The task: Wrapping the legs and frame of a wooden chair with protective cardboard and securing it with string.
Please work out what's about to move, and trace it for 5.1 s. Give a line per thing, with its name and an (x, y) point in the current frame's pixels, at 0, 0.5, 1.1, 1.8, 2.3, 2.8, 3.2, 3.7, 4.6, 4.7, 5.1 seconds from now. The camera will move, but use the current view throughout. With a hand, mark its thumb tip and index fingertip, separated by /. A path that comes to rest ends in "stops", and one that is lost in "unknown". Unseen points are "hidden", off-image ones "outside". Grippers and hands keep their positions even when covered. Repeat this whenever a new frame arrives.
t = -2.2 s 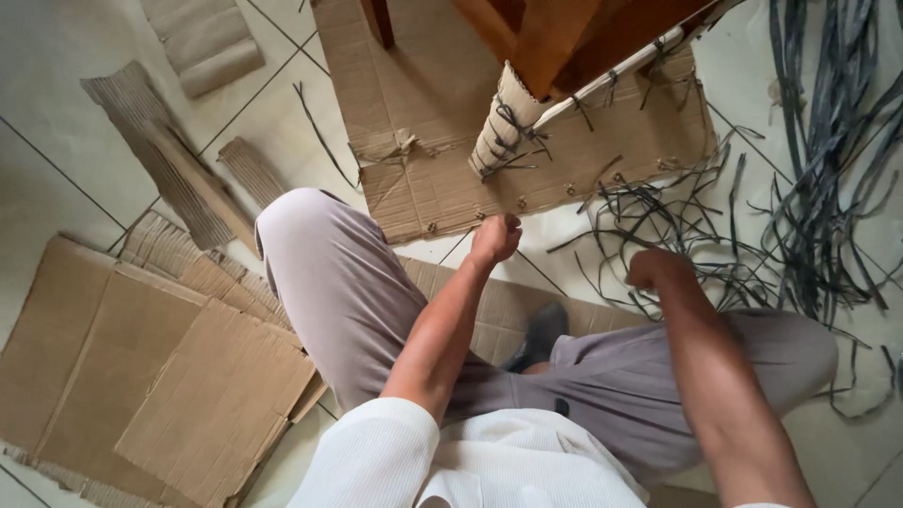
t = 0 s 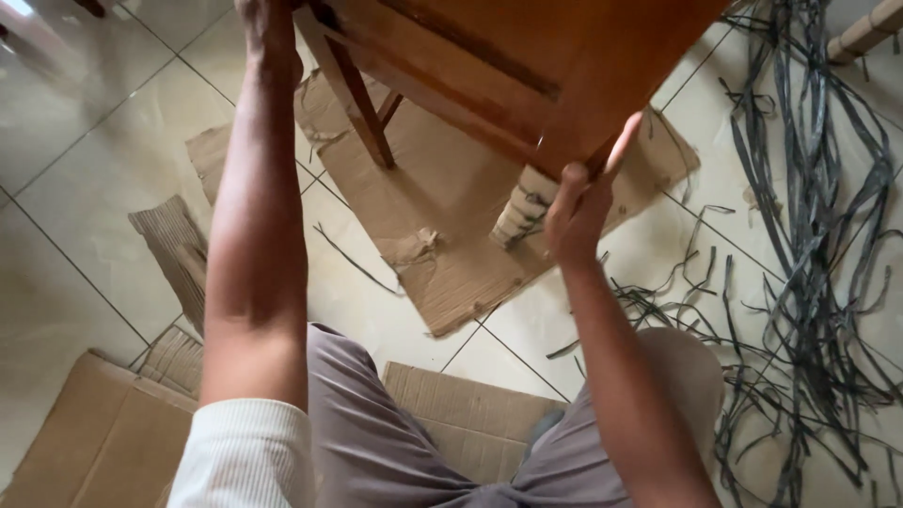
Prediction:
wooden chair: (508, 71) (503, 61) (514, 69) (519, 78) (509, 111) (435, 113) stops
narrow cardboard strip: (268, 292) (268, 292) (268, 292) (268, 292) (268, 292) (268, 292) (268, 292) (306, 315) (447, 250) (458, 246) (466, 202)
large torn cardboard sheet: (459, 190) (459, 201) (458, 218) (461, 186) (437, 199) stops
right hand: (578, 165)/(645, 126) (678, 93)/(676, 63) (609, 108)/(656, 80) (678, 57)/(699, 29) (576, 160)/(590, 138) (466, 297)/(475, 290) (410, 347)/(420, 339) (403, 319)/(407, 308) (448, 281)/(455, 250) (455, 270)/(465, 238) (473, 222)/(486, 190)

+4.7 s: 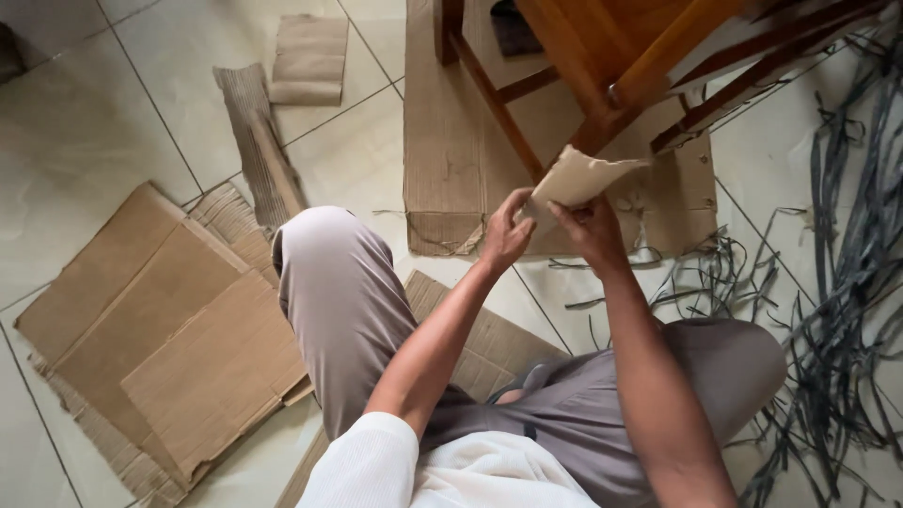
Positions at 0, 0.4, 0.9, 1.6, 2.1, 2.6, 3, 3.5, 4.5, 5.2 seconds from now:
narrow cardboard strip: (573, 183) (592, 149) (599, 142) (592, 143) (596, 133) (579, 148) (592, 138) stops
dark plastic string: hidden hidden hidden hidden hidden (633, 295) (619, 284) (604, 283) (590, 252) (597, 234)
left hand: (528, 222)/(534, 196) (586, 170)/(567, 122) (619, 155)/(600, 113) (617, 151)/(600, 130) (613, 155)/(595, 126) (565, 189)/(529, 135) (559, 228)/(538, 207) (561, 249)/(552, 242) (553, 241)/(543, 249) (570, 231)/(570, 225)
right hand: (553, 208)/(568, 184) (578, 172)/(598, 147) (561, 162)/(602, 134) (562, 181)/(587, 156) (580, 234)/(599, 224) (588, 283)/(592, 286) (568, 289)/(587, 275) (547, 288)/(549, 288) (526, 260)/(529, 263) (630, 195)/(625, 201)

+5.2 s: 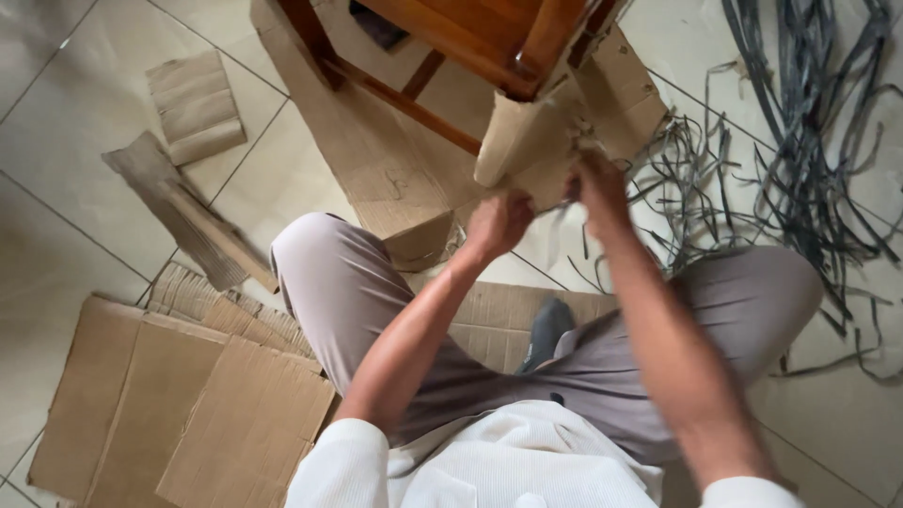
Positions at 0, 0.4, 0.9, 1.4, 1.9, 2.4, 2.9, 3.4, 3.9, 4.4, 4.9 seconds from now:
narrow cardboard strip: (505, 137) (505, 137) (511, 115) (499, 113) (492, 128) (500, 113) (507, 111) (486, 122) stops
dark plastic string: (559, 207) (579, 117) (542, 127) (466, 129) (470, 119) (470, 129) (499, 130) (511, 136) stops
left hand: (532, 215)/(530, 207) (511, 154)/(484, 99) (517, 146)/(495, 100) (499, 145)/(511, 133) (482, 116)/(486, 103) (485, 127)/(493, 122) (500, 134)/(501, 128) (504, 158)/(497, 151) (519, 187)/(518, 175) (510, 174)/(500, 143) (510, 166)/(506, 160)
right hand: (575, 157)/(573, 165) (580, 118)/(572, 113) (518, 136)/(530, 98) (494, 126)/(502, 95) (498, 121)/(507, 86) (502, 125)/(519, 87) (520, 124)/(535, 105) (527, 142)/(523, 149) (522, 138)/(520, 144) (519, 146)/(518, 145) (524, 152)/(521, 147)

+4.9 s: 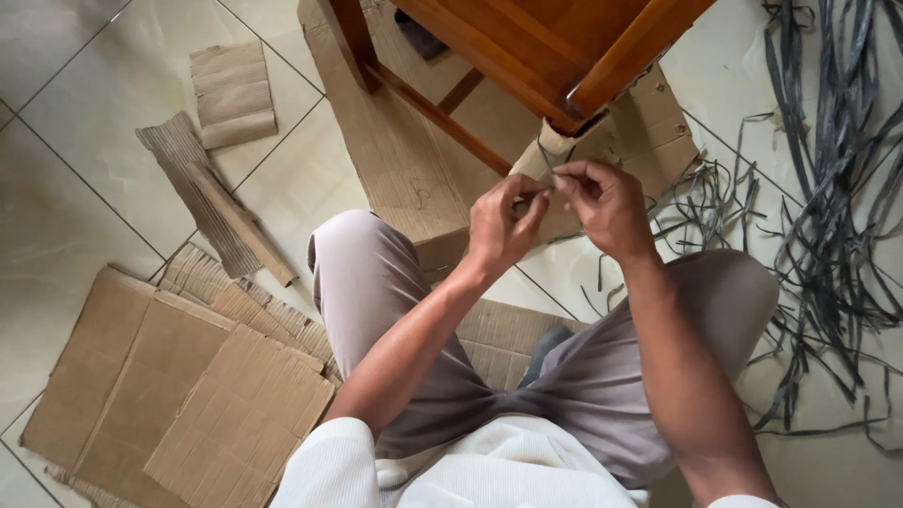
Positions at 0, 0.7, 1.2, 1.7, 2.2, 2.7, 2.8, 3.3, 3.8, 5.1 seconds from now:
dark plastic string: (547, 164) (543, 161) (549, 150) stops
left hand: (544, 193)/(540, 186) (512, 157)/(537, 161) (542, 170)/(553, 167) (537, 175)/(544, 150) (508, 163)/(505, 163) (503, 148)/(497, 159) (506, 148)/(501, 158) (507, 141)/(514, 154) (528, 165)/(533, 171) (541, 161)/(543, 147)
right hand: (559, 181)/(555, 176) (552, 176)/(556, 173) (565, 166)/(568, 160) (557, 176)/(556, 167) (584, 155)/(588, 155) (586, 147)/(592, 146) (586, 147)/(595, 144) (588, 156)/(589, 152) (565, 168)/(560, 155) (557, 161)/(567, 157)

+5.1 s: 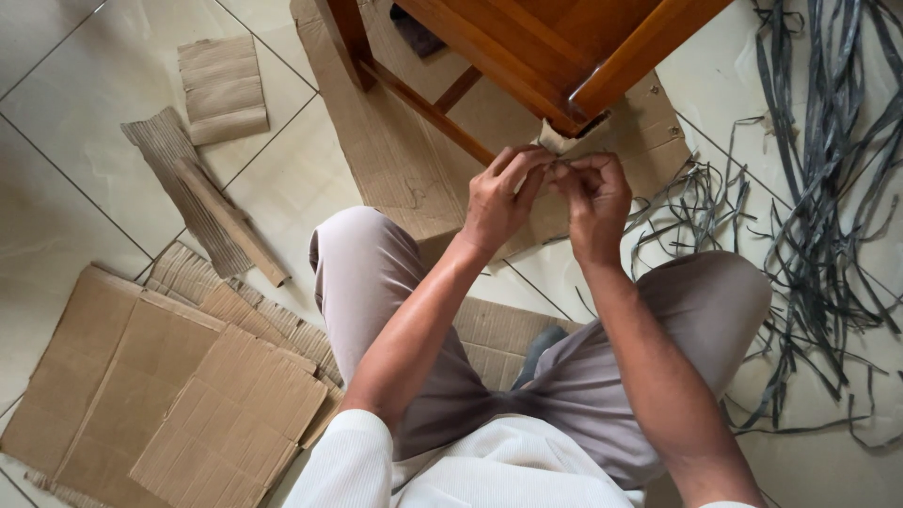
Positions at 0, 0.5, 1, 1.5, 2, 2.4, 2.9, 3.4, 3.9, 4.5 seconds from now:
left hand: (545, 168)/(547, 154) (541, 166)/(547, 151) (539, 159)/(542, 147) (538, 160)/(541, 155) (533, 144)/(534, 149) (531, 145)/(534, 147) (536, 155)/(539, 149) (573, 202)/(577, 193) (571, 278)/(571, 267) (566, 280)/(565, 269)
right hand: (560, 168)/(570, 164) (557, 171)/(558, 156) (554, 175)/(553, 163) (554, 172)/(553, 164) (557, 181)/(559, 175) (542, 190)/(546, 185) (541, 197)/(546, 193) (570, 232)/(573, 230) (589, 293)/(601, 277) (602, 281)/(606, 272)

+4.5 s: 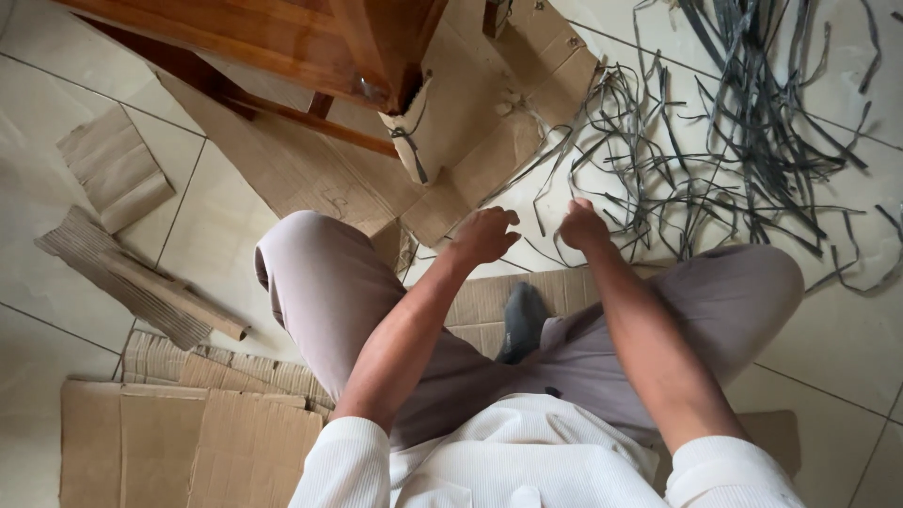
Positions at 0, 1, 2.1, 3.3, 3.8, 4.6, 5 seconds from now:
dark plastic string: (573, 192) (476, 191) (473, 104) (426, 151) (415, 164) (437, 180) (454, 183)
left hand: (519, 237)/(516, 225) (470, 183)/(485, 194) (412, 104)/(405, 71) (430, 176)/(428, 169) (421, 191)/(423, 186) (440, 190)/(446, 192) (455, 193)/(458, 199)
right hand: (565, 219)/(566, 209) (493, 198)/(494, 200) (462, 90)/(445, 79) (464, 191)/(468, 190) (397, 206)/(401, 200) (442, 213)/(443, 208) (465, 212)/(468, 215)

